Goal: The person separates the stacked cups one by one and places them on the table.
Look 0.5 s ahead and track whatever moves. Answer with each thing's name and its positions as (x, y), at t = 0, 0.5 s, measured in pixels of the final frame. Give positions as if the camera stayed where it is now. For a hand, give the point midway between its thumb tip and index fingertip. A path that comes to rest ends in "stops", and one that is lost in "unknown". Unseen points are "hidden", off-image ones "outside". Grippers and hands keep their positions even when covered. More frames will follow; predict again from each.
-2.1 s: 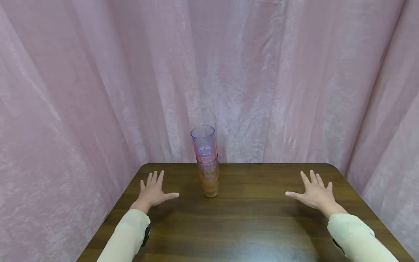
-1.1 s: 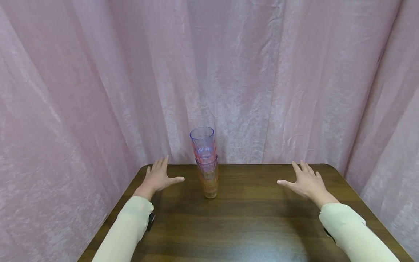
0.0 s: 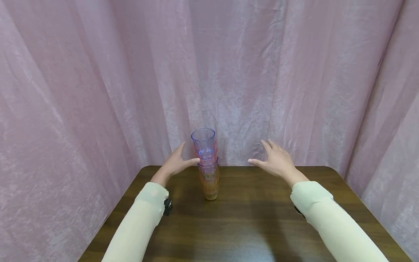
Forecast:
right hand: (254, 149) (238, 141)

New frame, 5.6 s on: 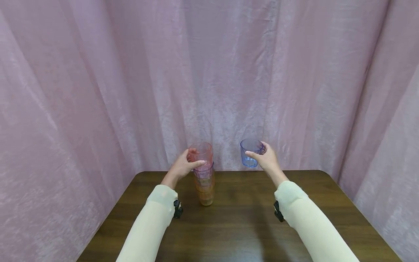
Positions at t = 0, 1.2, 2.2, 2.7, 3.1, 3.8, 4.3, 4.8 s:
blue translucent cup: (251, 153) (256, 178) (256, 185) (256, 185) (257, 186) (258, 185) (253, 184) (253, 184)
right hand: (252, 147) (256, 172) (256, 179) (256, 181) (256, 181) (256, 181) (262, 175) (262, 166)

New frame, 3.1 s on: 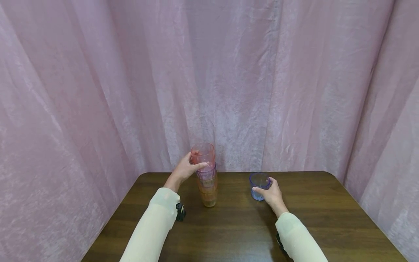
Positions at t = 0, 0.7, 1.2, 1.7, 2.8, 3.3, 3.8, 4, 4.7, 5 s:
blue translucent cup: (259, 187) (260, 187) (252, 182) stops
right hand: (260, 182) (260, 183) (265, 176) (266, 167) unknown

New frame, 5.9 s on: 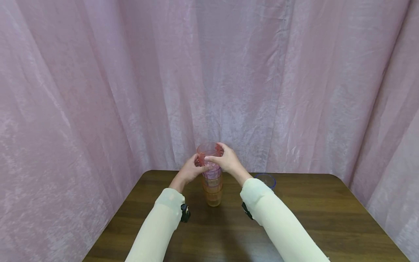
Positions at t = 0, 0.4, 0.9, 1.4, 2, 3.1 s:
pink translucent cup: (209, 156) (209, 155) (210, 155) (209, 155) (210, 153) (226, 142)
right hand: (210, 149) (210, 149) (211, 148) (210, 149) (210, 146) (228, 134)

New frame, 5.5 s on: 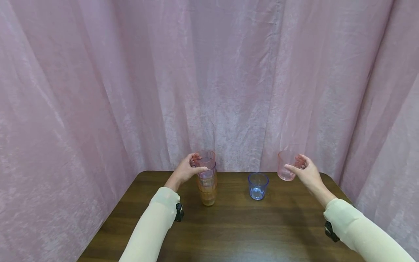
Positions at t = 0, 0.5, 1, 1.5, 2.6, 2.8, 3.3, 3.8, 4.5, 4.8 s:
pink translucent cup: (288, 166) (289, 169) (290, 173) (288, 177) (285, 186) stops
right hand: (290, 159) (290, 163) (290, 167) (288, 172) (285, 181) (284, 183) stops

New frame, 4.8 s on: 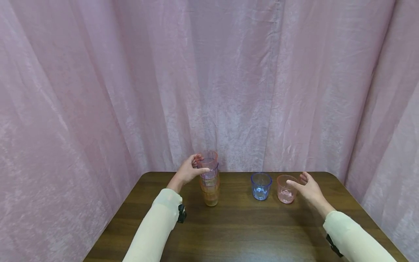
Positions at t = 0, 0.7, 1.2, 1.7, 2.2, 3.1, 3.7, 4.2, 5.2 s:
pink translucent cup: (208, 164) (208, 164) (208, 164) (208, 164) (208, 164) (208, 164) (207, 163) (207, 163) (211, 149)
right hand: (294, 175) (288, 164) (278, 157) (262, 153) (241, 153) unknown

